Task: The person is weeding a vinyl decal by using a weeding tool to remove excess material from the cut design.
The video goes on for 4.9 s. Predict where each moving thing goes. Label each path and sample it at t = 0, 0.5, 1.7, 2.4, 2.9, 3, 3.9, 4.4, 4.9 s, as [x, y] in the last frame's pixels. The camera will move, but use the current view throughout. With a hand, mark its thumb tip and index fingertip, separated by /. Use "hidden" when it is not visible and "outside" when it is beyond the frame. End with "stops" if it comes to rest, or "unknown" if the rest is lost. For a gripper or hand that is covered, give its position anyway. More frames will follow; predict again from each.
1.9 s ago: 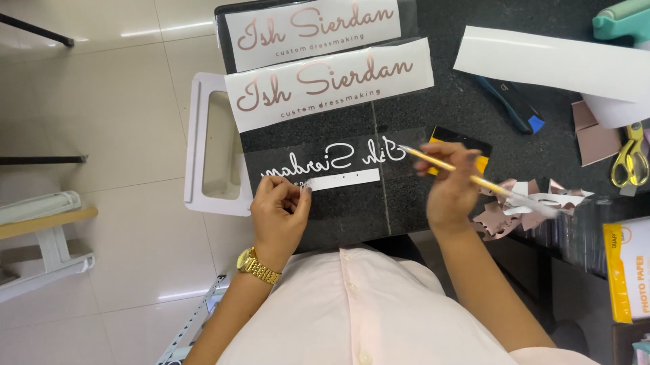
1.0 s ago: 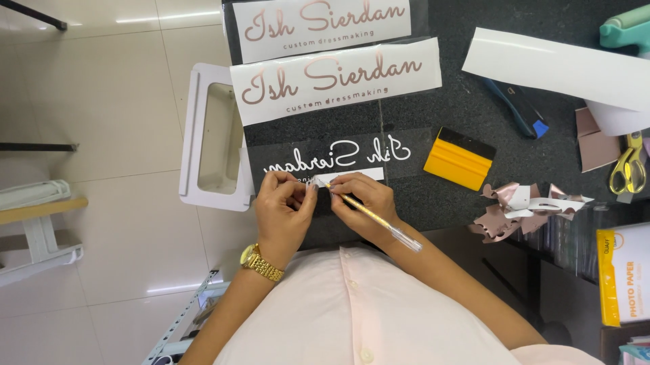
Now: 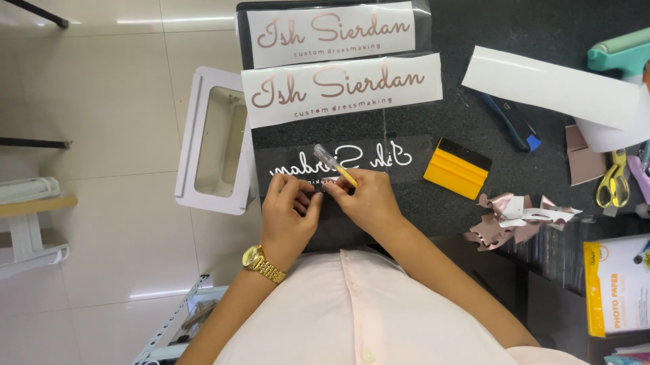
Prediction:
yellow weeding pen with clear cap: [341, 171] [345, 174] [346, 173] [339, 176] [342, 176] [344, 175] [358, 173] [359, 163] [356, 163]
left hand: [317, 195]/[312, 190] [311, 185]/[308, 188] [312, 185]/[311, 186] [269, 190]/[282, 179] [315, 185]/[310, 187] [322, 189]/[307, 189] [331, 189]/[328, 156] stops
right hand: [330, 185]/[338, 190] [334, 185]/[340, 188] [337, 184]/[342, 187] [339, 187]/[345, 188] [345, 188]/[352, 188] [343, 190]/[353, 189] [345, 186]/[353, 182] [345, 182]/[350, 176] [344, 182]/[348, 177]

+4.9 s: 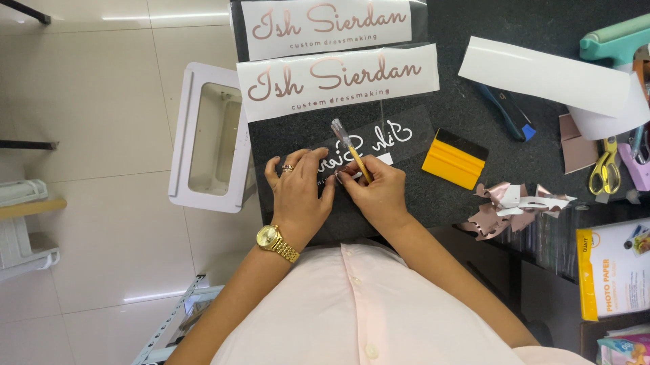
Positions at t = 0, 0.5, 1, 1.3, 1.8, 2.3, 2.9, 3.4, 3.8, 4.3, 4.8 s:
left hand: [327, 178]/[326, 152] [328, 181]/[324, 149] [327, 180]/[324, 150] [328, 180]/[324, 151] [329, 179]/[331, 166] [330, 179]/[334, 175] [327, 172]/[333, 168] stops

